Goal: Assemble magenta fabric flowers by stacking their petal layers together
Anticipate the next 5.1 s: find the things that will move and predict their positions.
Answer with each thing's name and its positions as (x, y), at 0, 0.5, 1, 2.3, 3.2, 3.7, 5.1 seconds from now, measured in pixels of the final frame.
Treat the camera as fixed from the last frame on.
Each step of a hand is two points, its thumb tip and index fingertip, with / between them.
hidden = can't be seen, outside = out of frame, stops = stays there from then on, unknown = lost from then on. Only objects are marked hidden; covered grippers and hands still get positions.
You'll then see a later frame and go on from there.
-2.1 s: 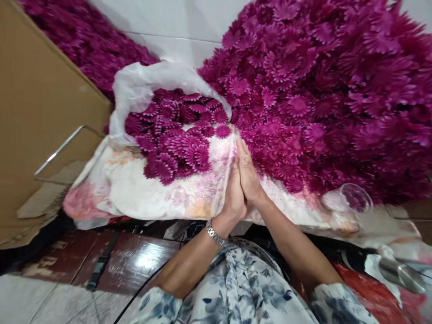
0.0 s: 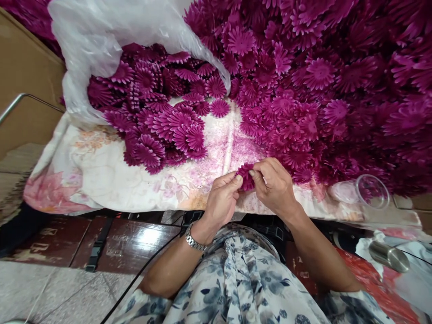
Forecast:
stack of magenta fabric petal layers: (246, 177) (243, 171) (242, 171) (241, 172) (238, 170) stops
left hand: (249, 176)/(247, 184) (245, 170)/(247, 176) (243, 168)/(246, 177) (245, 171)/(241, 183) (238, 167)/(241, 177) (242, 168)/(239, 182) (246, 167)/(244, 179)
right hand: (254, 171)/(253, 177) (257, 161)/(258, 160) (324, 103)/(335, 97) (299, 122)/(295, 127) (320, 93)/(344, 73) (245, 163)/(244, 170) (236, 177)/(243, 176)

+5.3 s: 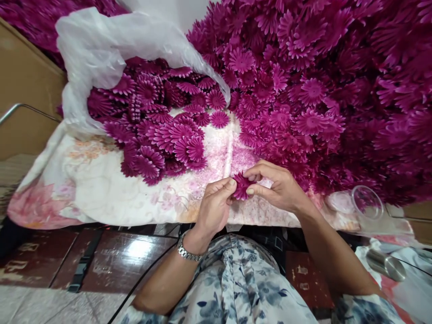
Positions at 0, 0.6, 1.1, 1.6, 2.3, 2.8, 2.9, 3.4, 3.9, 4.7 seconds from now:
stack of magenta fabric petal layers: (240, 186) (242, 184) (241, 185) (243, 188) (241, 183) (240, 187) (240, 187) (244, 190) (237, 191) (253, 189)
magenta fabric petal layer: hidden hidden hidden hidden hidden (289, 157) (350, 101) hidden hidden hidden
left hand: (241, 179)/(240, 193) (248, 184)/(247, 192) (248, 186)/(248, 192) (247, 187)/(246, 195) (241, 183)/(242, 187) (240, 185)/(230, 203) (241, 185)/(232, 201) (246, 186)/(240, 203) (250, 189)/(245, 193) (252, 187)/(250, 187)
right hand: (246, 190)/(246, 181) (251, 183)/(243, 186) (246, 183)/(246, 192) (254, 185)/(245, 188) (259, 171)/(261, 170) (290, 152)/(287, 160) (349, 115)/(339, 120) (243, 185)/(246, 189) (251, 188)/(246, 188) (354, 195)/(359, 193)

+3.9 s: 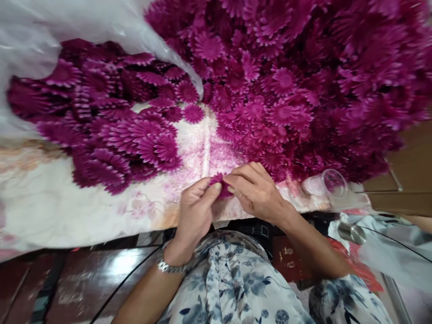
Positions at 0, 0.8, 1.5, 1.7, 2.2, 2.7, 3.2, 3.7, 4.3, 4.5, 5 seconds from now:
stack of magenta fabric petal layers: (220, 186) (237, 183) (238, 184) (235, 184) (232, 185) (229, 186) (227, 186) (217, 185) (221, 182) (225, 187) (214, 179)
small magenta petal piece: hidden (333, 176) (341, 188) (341, 188) (341, 188) (341, 188) (341, 188) hidden hidden hidden hidden
magenta fabric petal layer: hidden hidden hidden hidden hidden hidden hidden (237, 177) (232, 182) (238, 183) (238, 197)
left hand: (233, 183)/(229, 188) (236, 181)/(234, 181) (238, 182)/(234, 182) (238, 183)/(230, 181) (237, 189)/(237, 180) (234, 187)/(232, 176) (223, 191)/(222, 170) (210, 188)/(217, 177) (225, 183)/(222, 192) (226, 187)/(229, 192) (228, 192)/(228, 183)
right hand: (235, 182)/(230, 183) (332, 180)/(336, 178) (377, 176)/(365, 178) (307, 181)/(297, 179) (233, 185)/(240, 190) (241, 184)/(233, 187) (243, 182)/(238, 187) (240, 175)/(242, 169) (227, 191)/(229, 185) (234, 183)/(236, 188) (230, 186)/(250, 198)

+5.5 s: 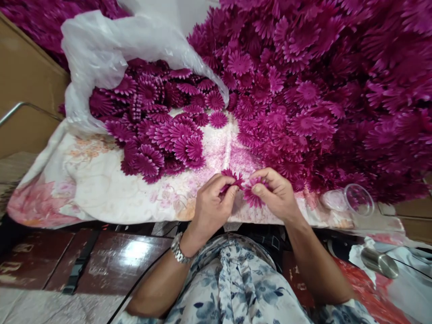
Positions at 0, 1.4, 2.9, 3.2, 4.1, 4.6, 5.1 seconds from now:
stack of magenta fabric petal layers: (231, 181) (236, 184) (234, 188) (236, 191) (229, 196) (226, 193) (237, 201)
left hand: (232, 186)/(236, 186) (241, 188)/(234, 182) (236, 194)/(235, 183) (237, 192)/(234, 179) (237, 191)/(233, 180) (228, 183)/(226, 177) (237, 184)/(235, 167)
right hand: (251, 185)/(252, 181) (239, 191)/(245, 179) (239, 190)/(239, 188) (244, 188)/(240, 188) (243, 200)/(244, 178) (246, 196)/(239, 186) (238, 196)/(239, 194)

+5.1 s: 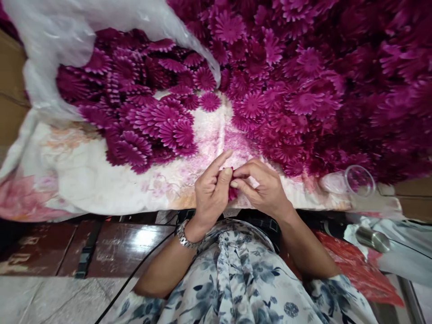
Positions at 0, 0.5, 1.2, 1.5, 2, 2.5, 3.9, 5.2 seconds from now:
stack of magenta fabric petal layers: (232, 187) (241, 180) (236, 180) (217, 174) (229, 175) (234, 178) (221, 174) (232, 173)
magenta fabric petal layer: hidden hidden hidden (254, 167) (241, 180) (250, 175) (243, 171) hidden
left hand: (231, 169)/(229, 151) (240, 166)/(235, 145) (230, 177)/(231, 170) (212, 170)/(209, 157) (231, 175)/(237, 176) (234, 178)/(237, 181) (221, 176)/(223, 183) (233, 172)/(226, 172)
right hand: (233, 181)/(233, 180) (245, 178)/(241, 184) (249, 177)/(248, 183) (259, 170)/(261, 173) (248, 176)/(239, 176) (245, 175)/(248, 183) (248, 168)/(256, 181) (238, 172)/(239, 166)

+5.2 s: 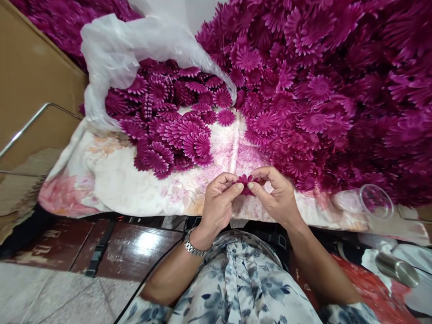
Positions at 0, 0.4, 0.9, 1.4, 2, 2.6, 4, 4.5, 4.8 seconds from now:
stack of magenta fabric petal layers: (246, 184) (242, 181) (244, 186) (240, 180) (251, 188) (248, 190) (238, 189) (244, 193) (244, 196)
left hand: (247, 184)/(240, 183) (250, 184)/(248, 182) (248, 190)/(249, 186) (246, 184)/(246, 186) (248, 191)/(251, 189) (250, 191)/(249, 191) (246, 188)/(244, 194) (247, 192)/(247, 204) (249, 194)/(245, 202)
right hand: (251, 183)/(252, 178) (256, 183)/(256, 174) (246, 186)/(248, 186) (248, 191)/(243, 185) (254, 188)/(257, 193) (255, 184)/(263, 200) (270, 181)/(259, 177) (249, 194)/(246, 193) (250, 193)/(243, 193)

